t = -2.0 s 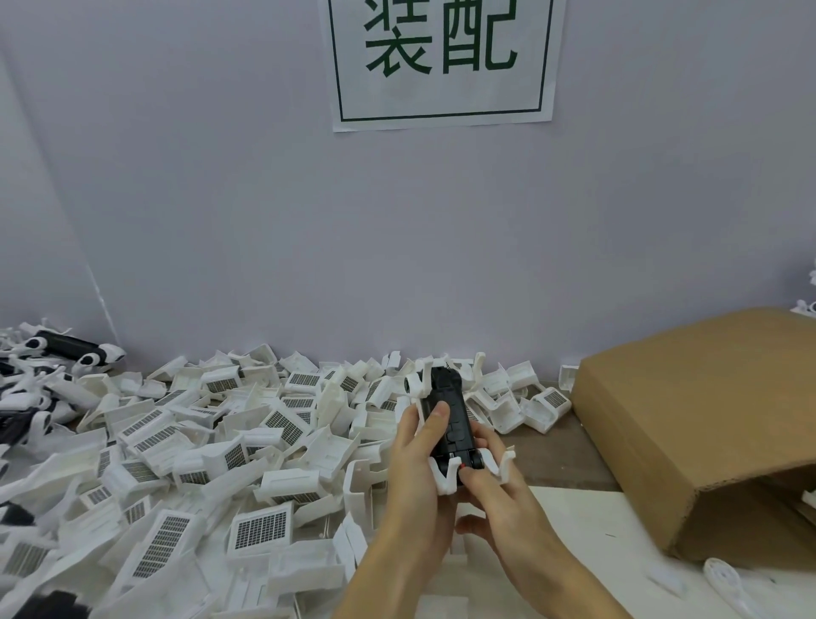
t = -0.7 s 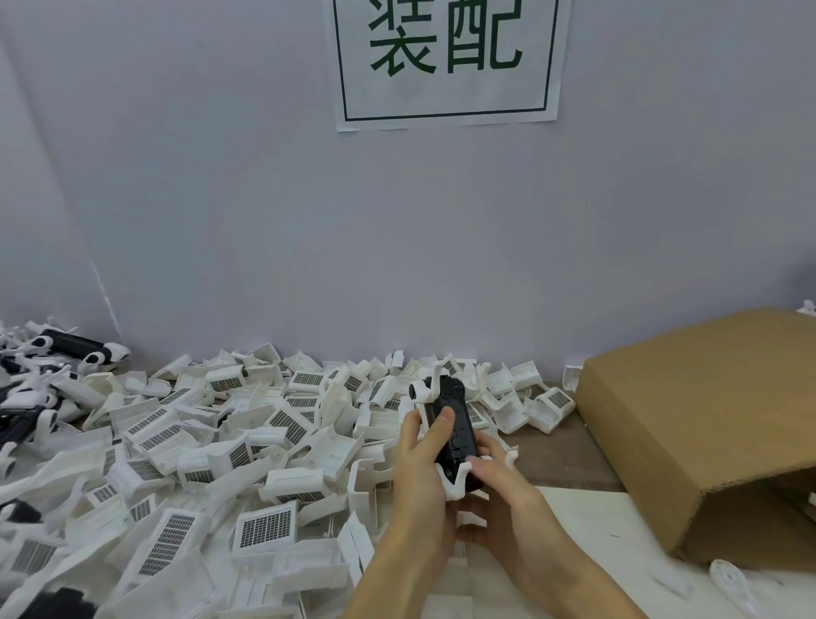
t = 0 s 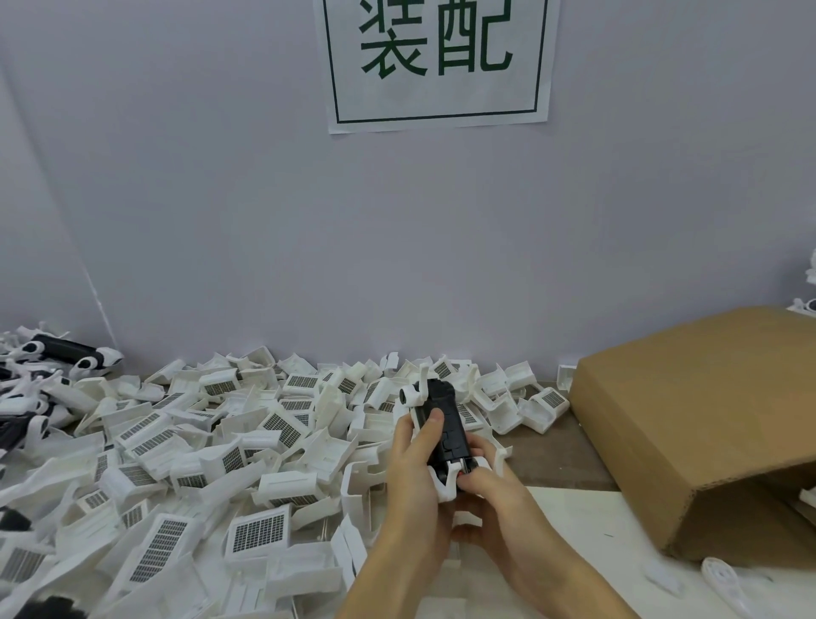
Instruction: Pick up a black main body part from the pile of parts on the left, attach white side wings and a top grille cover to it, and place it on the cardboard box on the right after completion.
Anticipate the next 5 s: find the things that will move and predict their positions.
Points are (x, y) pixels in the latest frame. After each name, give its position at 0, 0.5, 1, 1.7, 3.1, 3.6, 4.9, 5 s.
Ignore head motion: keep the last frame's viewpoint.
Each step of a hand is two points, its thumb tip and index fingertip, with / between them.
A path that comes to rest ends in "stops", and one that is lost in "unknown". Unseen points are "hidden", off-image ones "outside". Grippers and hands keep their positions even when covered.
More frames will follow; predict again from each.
black and white toy robot dog with grille cover: (446, 431) (446, 434) (446, 433) (441, 436) (490, 415) (483, 419) (492, 438) (492, 441)
left hand: (445, 413)/(451, 413) (444, 414)/(452, 415) (445, 416)/(452, 415) (416, 416)/(455, 418) (466, 415)/(486, 420) (472, 422)/(497, 419) (481, 411)/(506, 410) (486, 414)/(510, 419)
right hand: (448, 481)/(435, 436) (449, 472)/(436, 437) (452, 481)/(437, 435) (443, 472)/(437, 430) (499, 421)/(490, 406) (499, 425)/(480, 409) (507, 410)/(469, 422) (502, 411)/(464, 422)

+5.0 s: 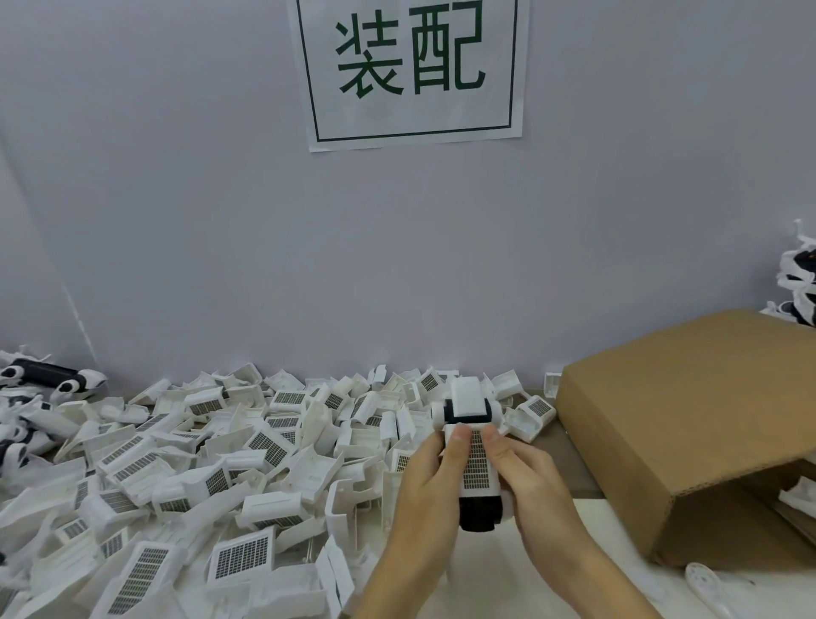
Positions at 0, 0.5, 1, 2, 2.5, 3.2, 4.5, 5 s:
black and white toy robot dog with grille cover: (474, 454) (469, 455) (469, 450) (439, 431) (480, 432) (496, 449) (493, 450) (469, 457)
left hand: (467, 428)/(492, 431) (458, 426)/(486, 438) (476, 446)/(484, 436) (415, 421)/(446, 426) (396, 409)/(407, 394) (481, 431)/(476, 393) (438, 428)/(457, 408) (430, 414)/(446, 392)
right hand: (482, 424)/(447, 436) (472, 431)/(445, 435) (480, 425)/(451, 438) (429, 481)/(448, 411) (506, 434)/(493, 419) (520, 429)/(484, 437) (523, 435)/(497, 439) (493, 441)/(447, 476)

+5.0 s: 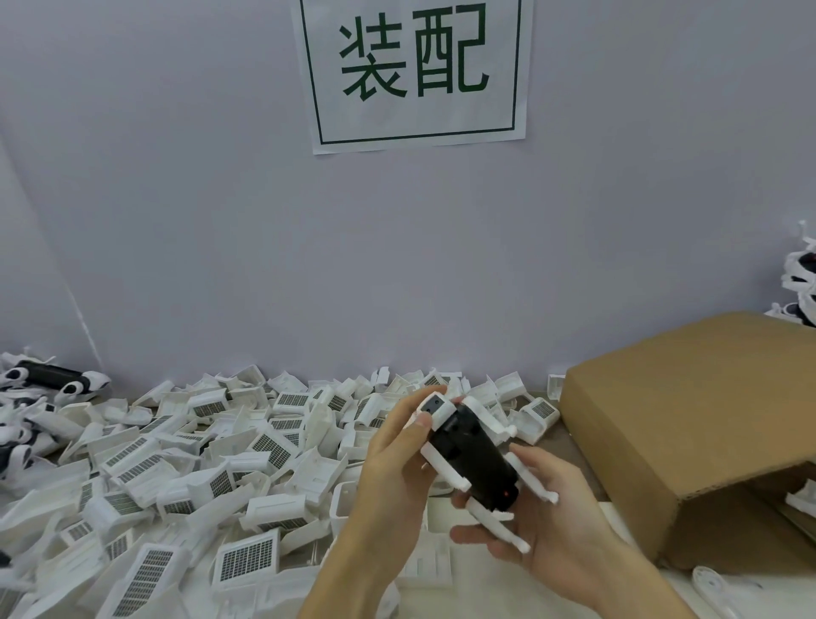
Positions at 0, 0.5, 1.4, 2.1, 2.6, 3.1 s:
black and white toy robot dog with grille cover: (474, 459) (446, 440) (470, 439) (482, 451) (531, 389) outside
left hand: (435, 416)/(451, 394) (382, 400)/(399, 401) (458, 404)/(454, 420) (441, 389)/(444, 466) (390, 419)/(405, 424) (427, 454)/(446, 450)
right hand: (498, 443)/(452, 479) (507, 422)/(440, 468) (513, 416)/(481, 430) (500, 478)/(495, 411) (535, 427)/(521, 434) (750, 263)/(731, 266)

